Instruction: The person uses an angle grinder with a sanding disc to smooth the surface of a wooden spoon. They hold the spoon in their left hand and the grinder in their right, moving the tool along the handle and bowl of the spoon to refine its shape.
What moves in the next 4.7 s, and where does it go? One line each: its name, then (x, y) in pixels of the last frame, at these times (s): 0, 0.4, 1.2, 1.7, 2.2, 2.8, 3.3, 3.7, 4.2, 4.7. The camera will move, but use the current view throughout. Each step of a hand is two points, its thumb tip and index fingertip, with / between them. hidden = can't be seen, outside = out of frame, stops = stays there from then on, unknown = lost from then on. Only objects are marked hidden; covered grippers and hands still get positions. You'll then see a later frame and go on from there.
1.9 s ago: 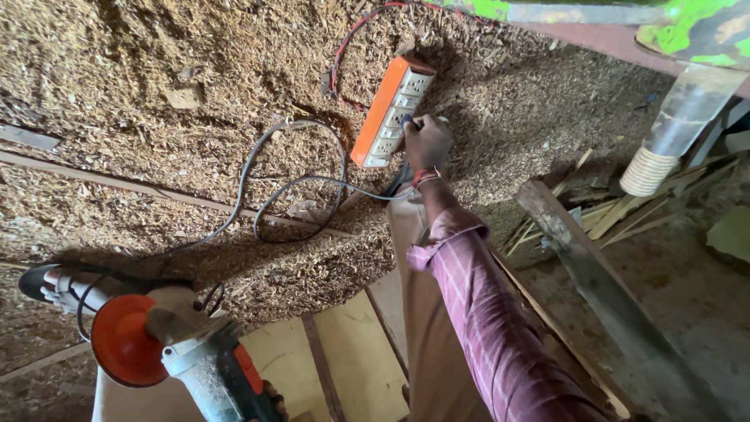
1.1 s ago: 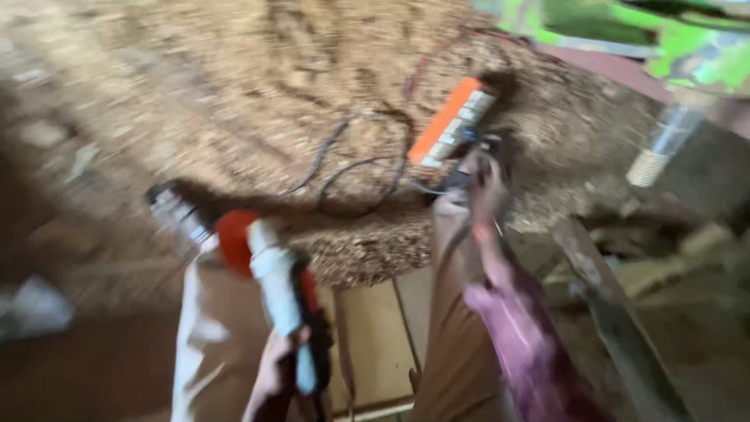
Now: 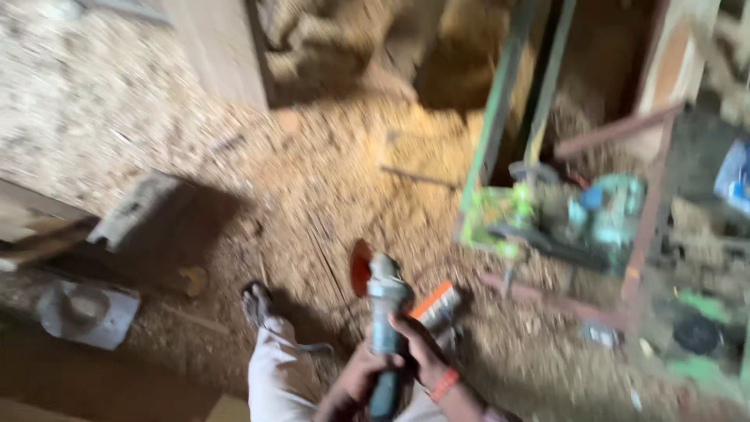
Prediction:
angle grinder with orange sanding disc: (387, 322) (367, 245) (340, 32) outside outside outside outside outside outside outside
left hand: (398, 364)/(402, 344) (334, 278)/(343, 280) (123, 117)/(138, 120) outside outside outside outside outside outside outside
right hand: (398, 319)/(385, 321) (359, 251)/(352, 239) (334, 20)/(331, 12) outside outside outside outside outside outside outside

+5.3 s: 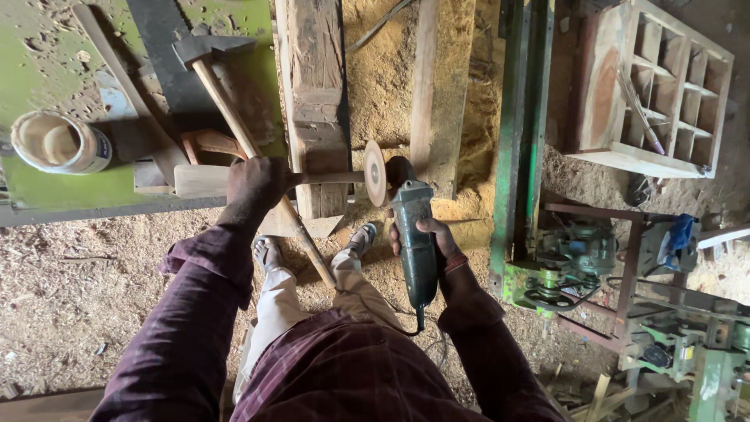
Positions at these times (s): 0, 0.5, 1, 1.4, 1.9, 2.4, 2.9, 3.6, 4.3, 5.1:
angle grinder with orange sanding disc: (414, 232) (410, 229) (407, 226) (407, 227) (407, 228) (405, 233) (407, 255) (418, 243) (409, 231) (408, 235)
left hand: (305, 182)/(279, 186) (303, 184)/(279, 192) (306, 184)/(282, 194) (308, 183)/(285, 193) (307, 180)/(286, 185) (307, 181)/(289, 183) (306, 183)/(285, 182) (274, 182)/(311, 167) (274, 188)/(309, 172) (267, 184)/(297, 163)
right hand: (420, 225)/(393, 214) (414, 220)/(389, 214) (412, 216)/(384, 206) (411, 218)/(385, 208) (413, 221)/(385, 211) (410, 225)/(383, 218) (413, 252)/(388, 240) (424, 241)/(393, 226) (410, 222)/(385, 211) (408, 228)/(383, 218)

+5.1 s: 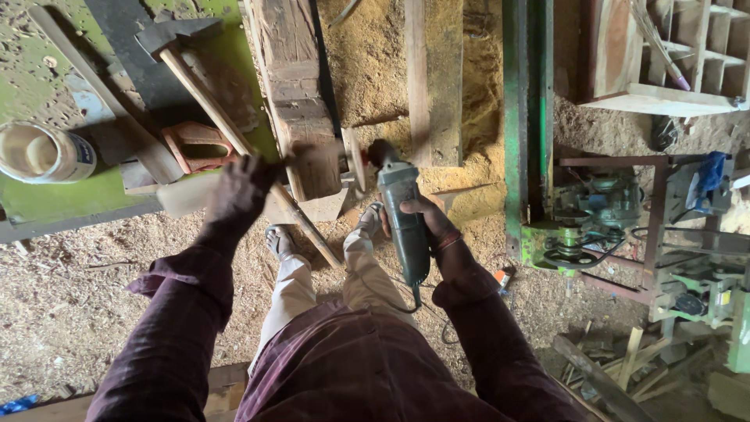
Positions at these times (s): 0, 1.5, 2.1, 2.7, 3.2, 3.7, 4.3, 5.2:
angle grinder with orange sanding disc: (404, 216) (425, 227) (417, 232) (392, 229) (387, 224) (396, 230) (404, 237) (422, 227)
long-handled wooden spoon: (252, 176) (259, 171) (259, 186) (291, 221) (294, 217) (289, 214) (274, 209) (259, 172)
left hand: (255, 178)/(283, 153) (288, 182)/(280, 170) (289, 187)/(280, 177) (305, 208)/(297, 208) (309, 211)/(300, 210) (304, 206)/(294, 204) (295, 206)/(290, 198) (288, 183)/(284, 174)
right hand: (404, 209)/(378, 199) (421, 221)/(394, 216) (416, 229)/(394, 221) (394, 224)/(366, 217) (387, 219)/(364, 214) (396, 224)/(369, 215) (405, 230)/(377, 223) (416, 225)/(389, 223)

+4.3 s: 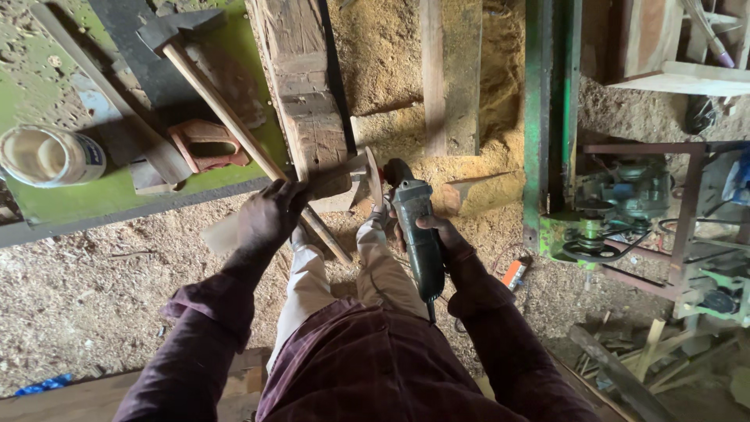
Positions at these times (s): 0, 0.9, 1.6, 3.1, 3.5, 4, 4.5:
angle grinder with orange sanding disc: (418, 230) (437, 221) (453, 244) (432, 240) (427, 225) (420, 209) (412, 233)
long-handled wooden spoon: (287, 199) (271, 163) (301, 151) (300, 209) (281, 207) (269, 204) (276, 196)
left hand: (308, 197)/(303, 189) (300, 173)/(297, 164) (307, 155)/(305, 144) (289, 256)/(266, 225) (255, 243)/(247, 211) (241, 233)/(240, 200) (244, 237)/(237, 202)
right hand: (419, 223)/(391, 214) (431, 220)/(403, 216) (458, 238)/(430, 226) (428, 239)/(419, 220) (417, 228)/(416, 211) (408, 213)/(404, 195) (403, 231)/(399, 219)

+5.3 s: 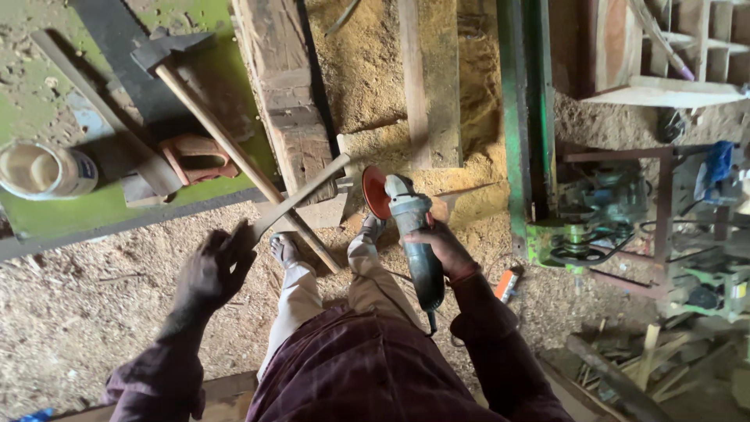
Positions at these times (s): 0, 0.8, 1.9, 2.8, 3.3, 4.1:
angle grinder with orange sanding disc: (416, 241) (407, 210) (391, 209) (444, 238) stops
long-handled wooden spoon: (279, 212) (279, 222) (303, 220) (319, 182) (319, 180) (303, 198)
left hand: (252, 255)/(247, 225) (238, 251)/(247, 248) (287, 260)/(294, 263) (333, 235)/(336, 230) (318, 216)/(307, 229) (310, 235)/(305, 228)
right hand: (410, 237)/(405, 229) (395, 218)/(391, 199) (381, 212)/(381, 197) (444, 230)/(434, 222) (448, 232)/(437, 223) (448, 234)/(440, 223)

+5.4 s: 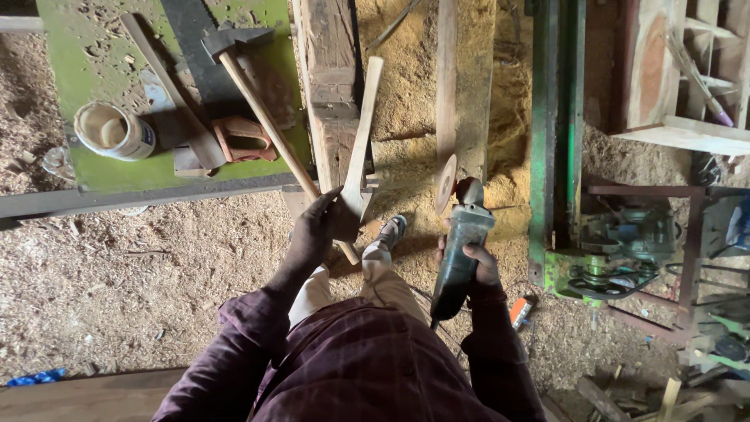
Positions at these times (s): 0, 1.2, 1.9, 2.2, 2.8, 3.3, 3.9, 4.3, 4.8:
long-handled wooden spoon: (357, 155) (361, 133) (391, 137) (391, 137) (392, 137) (393, 141) (372, 130) (333, 122) (360, 131)
left hand: (336, 211)/(340, 192) (342, 196)/(343, 201) (365, 208)/(374, 193) (367, 205)/(375, 189) (368, 202)/(375, 185) (367, 206)/(375, 196) (358, 199)/(365, 190) (323, 187)/(357, 178) (343, 197)/(351, 195)
right hand: (465, 249)/(446, 222) (470, 249)/(451, 214) (465, 252)/(437, 230) (462, 253)/(435, 232) (463, 269)/(436, 248) (464, 275)/(437, 254) (476, 268)/(449, 245) (476, 265)/(448, 247) (470, 265)/(443, 247)

